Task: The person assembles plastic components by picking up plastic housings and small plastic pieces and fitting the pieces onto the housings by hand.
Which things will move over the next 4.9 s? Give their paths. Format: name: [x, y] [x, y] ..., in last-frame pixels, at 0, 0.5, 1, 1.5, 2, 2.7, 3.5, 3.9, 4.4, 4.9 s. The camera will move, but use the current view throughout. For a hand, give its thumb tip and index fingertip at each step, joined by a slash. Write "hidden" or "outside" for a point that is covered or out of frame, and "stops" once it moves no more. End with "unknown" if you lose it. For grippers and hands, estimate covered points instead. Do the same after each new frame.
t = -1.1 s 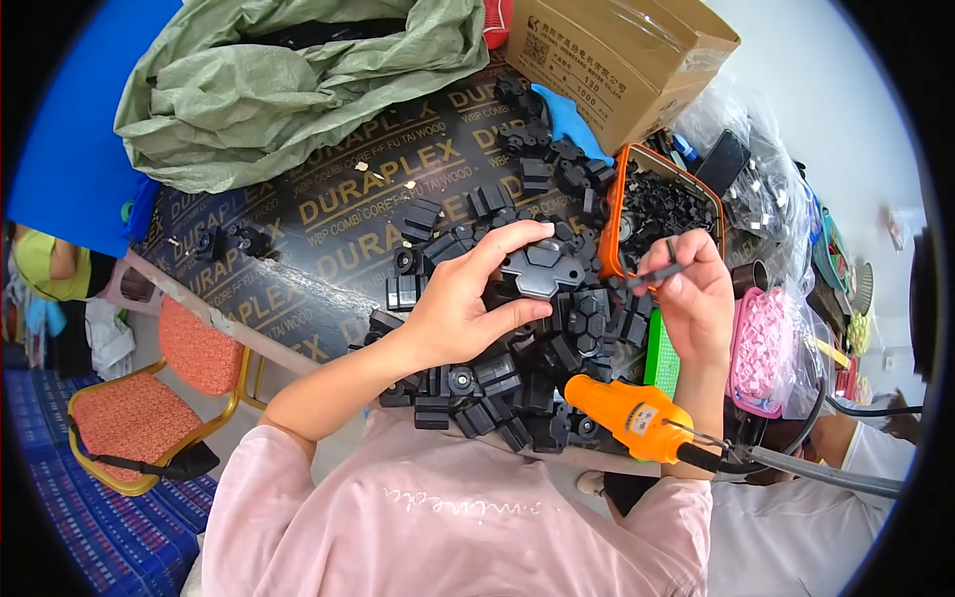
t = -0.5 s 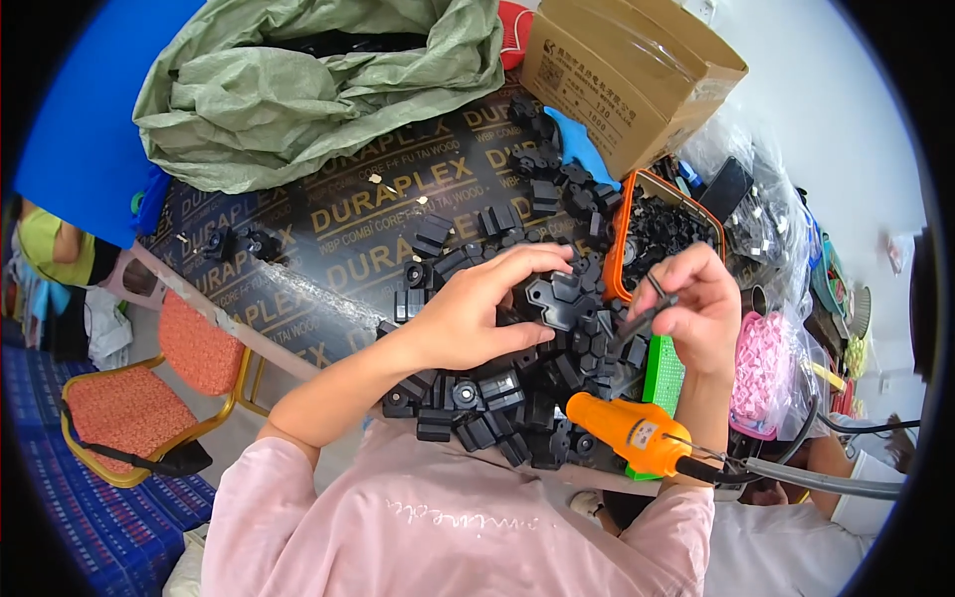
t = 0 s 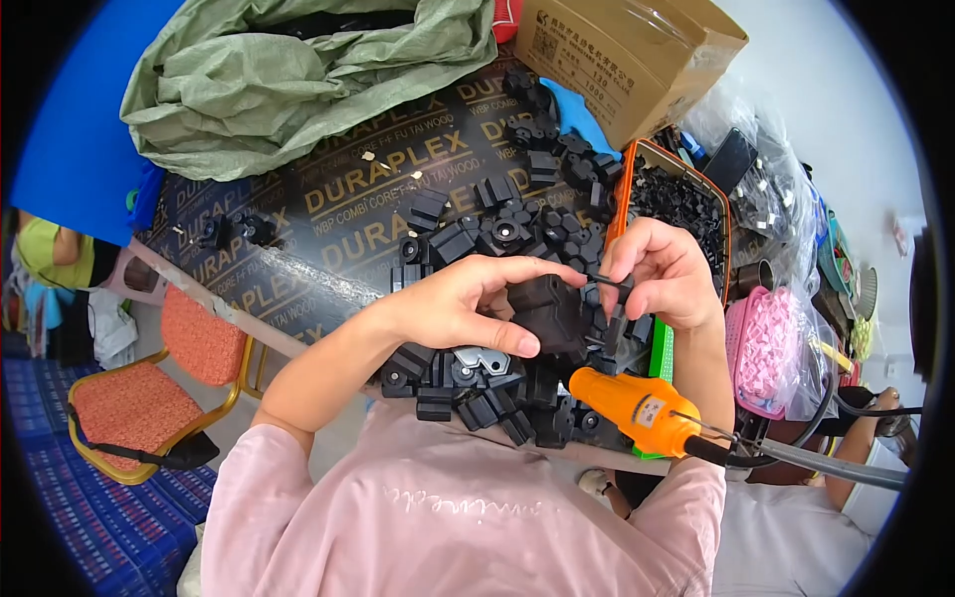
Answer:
black plastic housing: [546, 313] [553, 322] [539, 350] [468, 276] [482, 262] [513, 254] [513, 289] [587, 381] [563, 358] [529, 324]
small black plastic piece: [615, 303] [590, 305] hidden hidden hidden hidden hidden hidden hidden hidden
small black plastic piece: hidden hidden hidden hidden [691, 180] [574, 222] [553, 300] hidden hidden hidden
left hand: [539, 353]/[581, 281] [536, 348]/[570, 287] [530, 373]/[562, 304] [452, 248]/[484, 244] [490, 289]/[481, 208] [537, 295]/[539, 217] [517, 335]/[543, 260] [606, 399]/[590, 332] [586, 379]/[574, 310] [548, 344]/[544, 293]
right hand: [627, 315]/[617, 271] [584, 330]/[573, 267] [607, 292]/[588, 255] [626, 223]/[632, 207] [694, 181]/[694, 161] [595, 224]/[562, 200] [559, 308]/[563, 288] [599, 384]/[604, 372] [588, 367]/[586, 354] [566, 345]/[564, 316]

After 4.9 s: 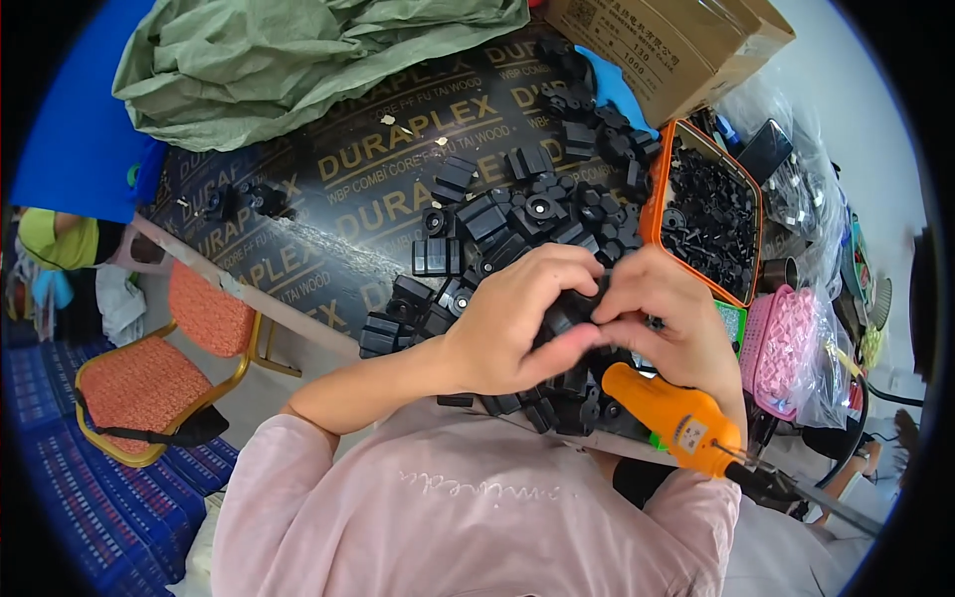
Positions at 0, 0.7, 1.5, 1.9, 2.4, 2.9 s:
black plastic housing: [452, 179] [445, 176] [506, 231] [544, 272] [557, 271] [543, 271]
small black plastic piece: hidden hidden [731, 158] [623, 292] [599, 253] [579, 275]
left hand: [588, 338]/[589, 285] [461, 184]/[429, 143] [514, 274]/[513, 188] [537, 307]/[571, 221] [551, 321]/[572, 212] [545, 313]/[573, 210]
right hand: [604, 339]/[607, 309] [681, 244]/[675, 217] [754, 172]/[746, 155] [650, 288]/[635, 254] [634, 264]/[615, 240] [617, 275]/[605, 255]

